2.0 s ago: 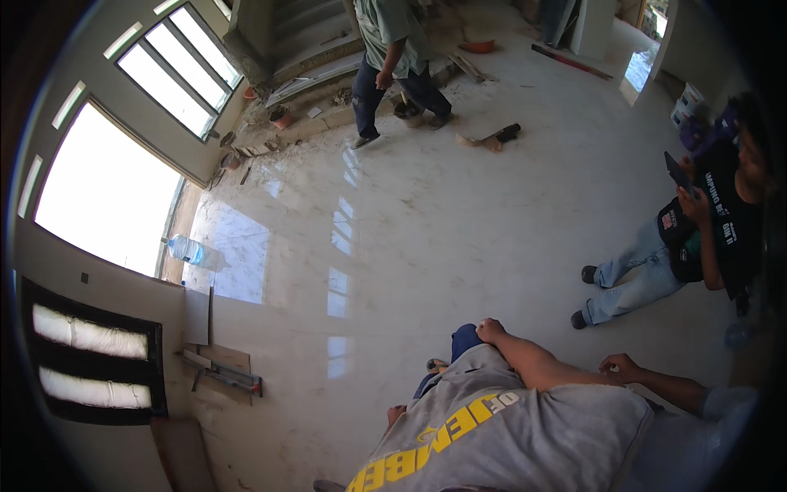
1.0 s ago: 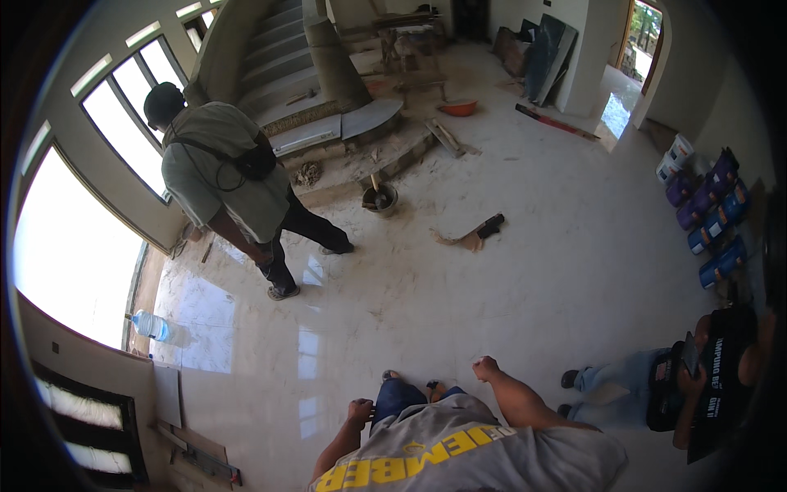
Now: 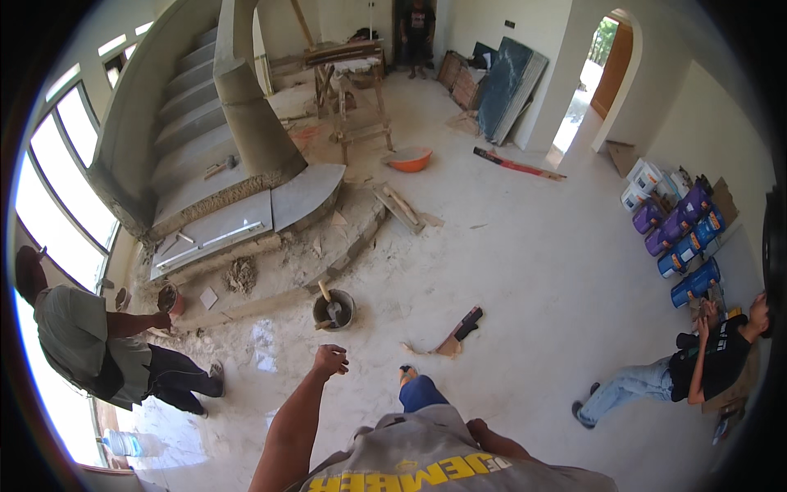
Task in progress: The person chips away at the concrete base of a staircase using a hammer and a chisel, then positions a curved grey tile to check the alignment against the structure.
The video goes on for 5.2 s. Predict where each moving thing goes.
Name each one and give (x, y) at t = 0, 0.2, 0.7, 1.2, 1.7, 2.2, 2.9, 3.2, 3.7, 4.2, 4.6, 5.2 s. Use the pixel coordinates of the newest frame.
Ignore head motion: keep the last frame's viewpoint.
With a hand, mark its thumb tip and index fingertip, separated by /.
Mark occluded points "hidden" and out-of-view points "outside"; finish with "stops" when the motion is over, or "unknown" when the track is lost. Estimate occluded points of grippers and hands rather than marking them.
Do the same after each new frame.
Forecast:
left hand: (350, 356)/(352, 356) (347, 366)/(346, 378) (366, 399)/(368, 403) (304, 299)/(308, 299) (312, 357)/(316, 361) (234, 336)/(240, 339) (282, 340)/(285, 345) (274, 350)/(277, 354) (256, 364)/(256, 369) (244, 376)/(245, 381) (230, 362)/(228, 369) (198, 322)/(201, 330)
right hand: (468, 431)/(470, 429) (484, 388)/(483, 385) (446, 281)/(447, 285) (411, 262)/(413, 264) (340, 216)/(341, 218) (336, 323)/(335, 321) (344, 363)/(345, 364) (347, 365)/(348, 367) (342, 347)/(344, 346) (249, 312)/(252, 316) (266, 312)/(270, 315) (236, 261)/(241, 263)

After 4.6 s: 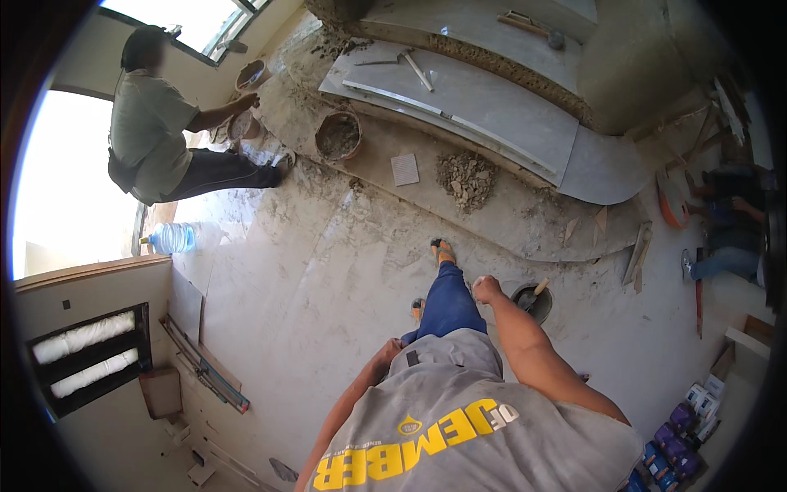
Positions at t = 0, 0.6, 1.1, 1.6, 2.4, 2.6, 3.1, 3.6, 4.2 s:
claw hammer with a pale handle: (417, 70) (417, 70) (417, 70) (422, 66) (478, 213) (521, 305) (585, 370) (569, 405) (624, 394)
metal chisel rod: (376, 63) (376, 63) (376, 63) (391, 63) (411, 187) (425, 268) (523, 326) (557, 322) (630, 351)
left hand: (418, 350)/(410, 355) (407, 290)/(401, 294) (372, 95)/(372, 94) (379, 66)/(383, 62) (403, 194)/(393, 196) (412, 274)/(400, 273) (499, 332)/(493, 324) (536, 325)/(531, 318) (613, 351)/(610, 345)
right hand: (480, 285)/(481, 288) (491, 197)/(493, 202) (444, 107)/(449, 109) (437, 91)/(442, 87) (457, 237)/(463, 246) (503, 307)/(501, 318) (574, 359)/(566, 369) (555, 398)/(548, 403) (606, 391)/(601, 397)

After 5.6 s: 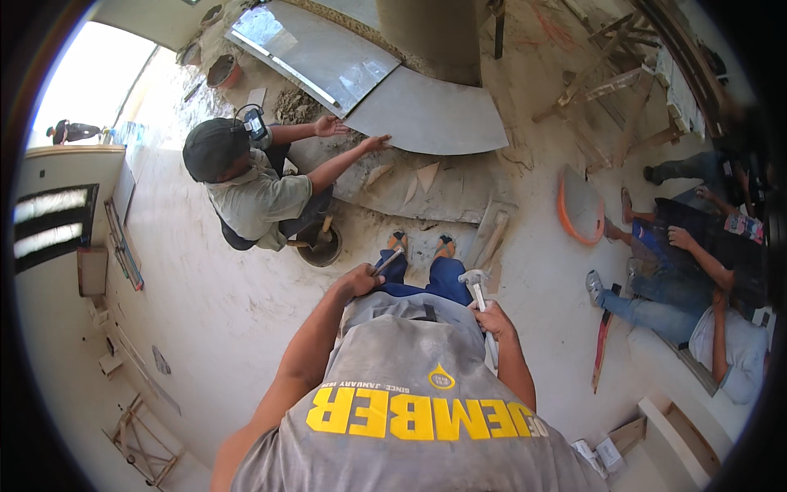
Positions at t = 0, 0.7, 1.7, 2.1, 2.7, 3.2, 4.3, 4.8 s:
claw hammer with a pale handle: (480, 301) (485, 258) (507, 247) (547, 228) (524, 144) (530, 110) (517, 100) (503, 94)
metal chisel rod: (385, 263) (382, 263) (378, 254) (384, 246) (450, 263) (439, 235) (412, 129) (430, 152)
left hand: (384, 281)/(377, 285) (381, 278)/(378, 283) (372, 269)/(367, 272) (381, 260)/(376, 271) (444, 275)/(430, 275) (442, 244)/(420, 258) (403, 130)/(402, 128) (419, 151)/(425, 147)
right hand: (467, 310)/(470, 314) (468, 268)/(471, 269) (498, 235)/(490, 243) (546, 206)/(536, 214) (510, 136)/(517, 151) (522, 100)/(519, 117) (517, 106)/(521, 109) (505, 99)/(511, 101)

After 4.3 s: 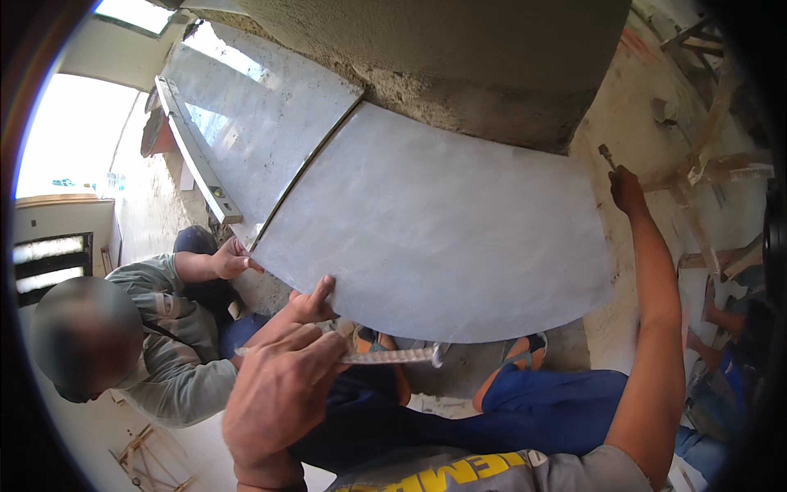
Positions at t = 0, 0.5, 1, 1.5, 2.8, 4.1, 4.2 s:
claw hammer with a pale handle: (610, 161) (586, 149) (599, 152) (635, 171) (622, 222) (613, 223) (613, 223)
metal chisel rod: (375, 357) (428, 427) (464, 426) (345, 274) (289, 298) (293, 310) (294, 310)
curved grey tile: (437, 230) (437, 230) (437, 230) (437, 230) (439, 231) (457, 248) (458, 247)
left hand: (345, 366)/(342, 359) (394, 424)/(415, 408) (420, 430)/(441, 403) (366, 311)/(359, 319) (294, 273)/(300, 280) (300, 286)/(299, 301) (299, 286)/(299, 302)
right hand: (610, 175)/(616, 178) (590, 160)/(598, 162) (600, 163)/(608, 165) (627, 165)/(631, 169) (602, 213)/(609, 230) (593, 224)/(602, 237) (593, 223)/(602, 237)

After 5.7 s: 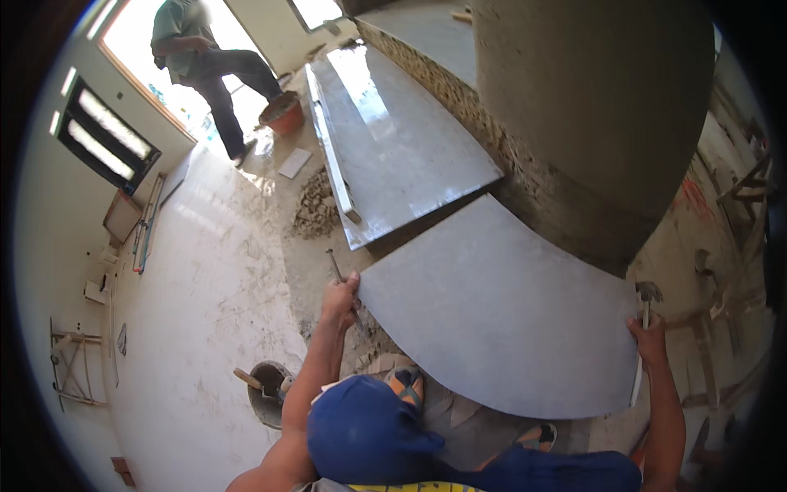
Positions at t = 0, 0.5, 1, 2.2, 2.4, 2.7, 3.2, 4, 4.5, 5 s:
claw hammer with a pale handle: (646, 317) (648, 338) (654, 361) (577, 394) (550, 387) (560, 369) (602, 378) (627, 386) (622, 378) (621, 373)
metal chisel rod: (341, 278) (337, 306) (339, 302) (325, 298) (316, 290) (322, 280) (316, 292) (339, 311) (339, 304) (306, 266)
curved grey tile: (498, 320) (498, 334) (495, 348) (427, 348) (407, 339) (423, 324) (444, 354) (477, 367) (478, 363) (500, 359)
left hand: (357, 272)/(359, 279) (346, 292)/(347, 303) (342, 288)/(344, 298) (317, 265)/(320, 269) (310, 258)/(313, 261) (318, 243)/(321, 248) (322, 275)/(324, 285) (343, 297)/(348, 307) (344, 296)/(348, 308) (317, 262)/(321, 261)
right hand: (629, 321)/(637, 322) (629, 344)/(638, 347) (623, 378)/(641, 355) (554, 409)/(572, 404) (532, 403)/(550, 399) (528, 400)/(556, 366) (571, 401)/(584, 380) (602, 408)/(626, 387) (595, 404)/(607, 376) (594, 409)/(609, 389)

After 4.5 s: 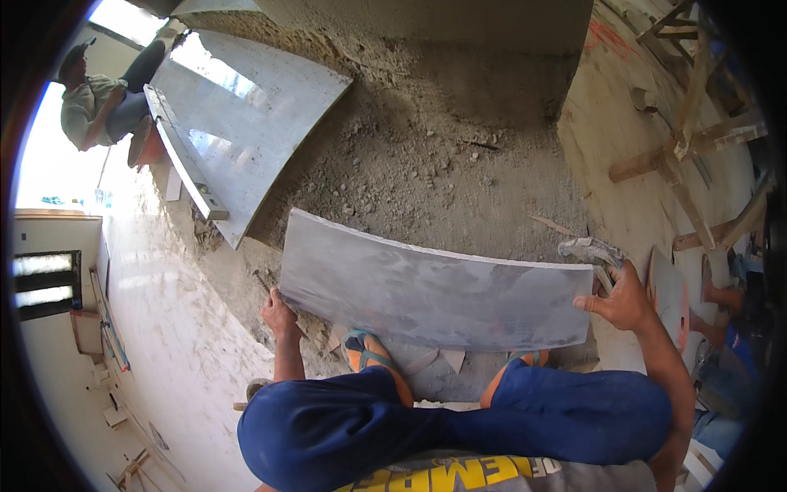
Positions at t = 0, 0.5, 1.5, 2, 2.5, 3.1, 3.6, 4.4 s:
claw hammer with a pale handle: (599, 262) (596, 256) (437, 70) (183, 5) (197, 35) (214, 66) (248, 46) (310, 9)
metal chisel rod: (273, 298) (211, 292) (298, 71) (322, 58) (323, 52) (330, 54) (337, 51) (295, 88)
curved grey tile: (433, 289) (436, 296) (398, 294) stops
left hand: (273, 288)/(284, 296) (217, 282)/(222, 277) (320, 69)/(320, 69) (333, 59)/(337, 59) (338, 56)/(339, 58) (345, 58)/(346, 61) (351, 59)/(352, 57) (306, 76)/(311, 77)
right hand: (577, 302)/(580, 263) (579, 309)/(588, 277) (460, 108)/(439, 62) (213, 56)/(201, 12) (204, 58)/(212, 39) (198, 89)/(210, 74) (234, 67)/(232, 38) (318, 42)/(310, 1)

